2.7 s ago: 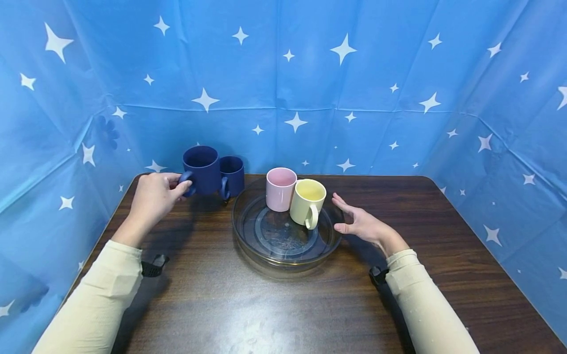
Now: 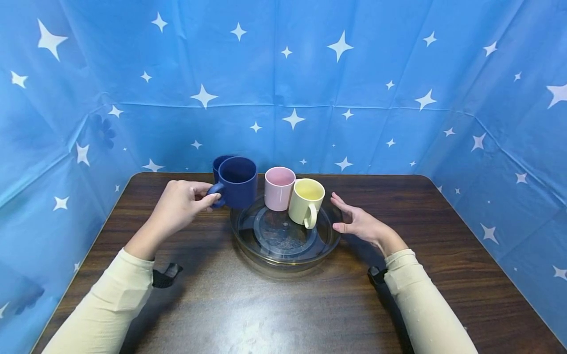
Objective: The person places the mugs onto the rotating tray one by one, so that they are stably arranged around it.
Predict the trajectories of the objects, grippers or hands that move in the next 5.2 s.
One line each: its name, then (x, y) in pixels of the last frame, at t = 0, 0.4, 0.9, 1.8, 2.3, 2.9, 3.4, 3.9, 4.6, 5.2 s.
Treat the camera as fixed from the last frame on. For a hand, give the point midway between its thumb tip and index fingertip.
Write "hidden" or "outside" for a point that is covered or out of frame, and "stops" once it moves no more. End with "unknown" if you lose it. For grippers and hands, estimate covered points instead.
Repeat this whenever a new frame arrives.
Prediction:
dark blue mug: (237, 183) (245, 188) (256, 195) (276, 210) (284, 218) (286, 220) (287, 219) (287, 221) (293, 223) (295, 224)
left hand: (218, 195) (225, 199) (233, 204) (253, 214) (258, 221) (260, 222) (260, 222) (261, 224) (266, 225) (266, 224)

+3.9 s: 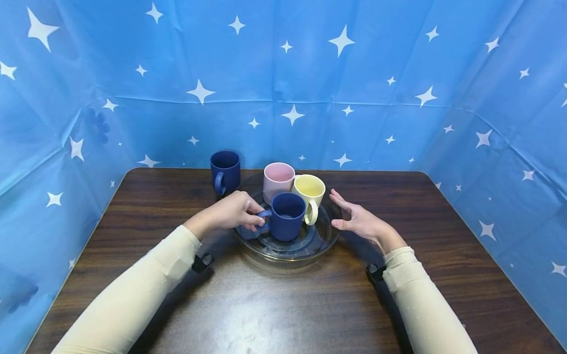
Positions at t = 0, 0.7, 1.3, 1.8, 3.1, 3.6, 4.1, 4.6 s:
dark blue mug: (286, 216) (290, 216) (291, 217) (298, 213) stops
left hand: (260, 219) (265, 221) (266, 219) (219, 180) (221, 182) (213, 180) (208, 181) (202, 182)

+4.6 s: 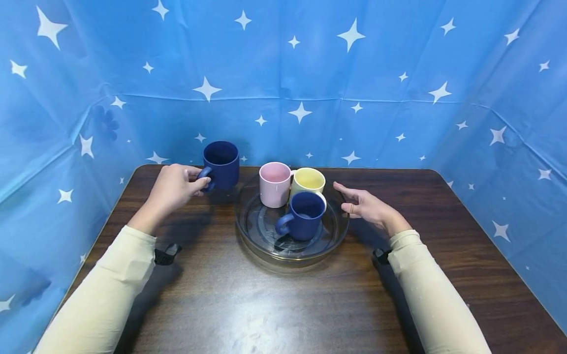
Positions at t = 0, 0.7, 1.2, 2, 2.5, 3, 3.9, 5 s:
dark blue mug: (221, 165) (216, 167) (214, 169) (214, 172) (214, 173) (219, 176) (234, 184) (255, 194)
left hand: (209, 180) (203, 181) (201, 182) (199, 187) (198, 188) (200, 190) (213, 197) (229, 205)
right hand: (327, 194) (330, 193) (331, 207) (331, 203) (330, 200) (330, 198) (328, 194) (326, 190)

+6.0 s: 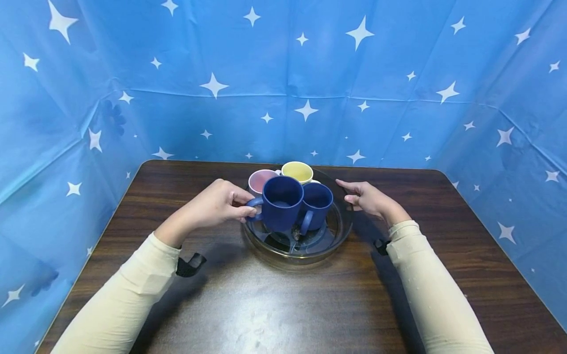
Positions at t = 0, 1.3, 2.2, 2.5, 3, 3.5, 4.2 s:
dark blue mug: (281, 204) (287, 213) (286, 218) stops
right hand: (330, 188) (330, 188) (331, 188) (331, 188) (331, 189) (323, 196) (315, 195)

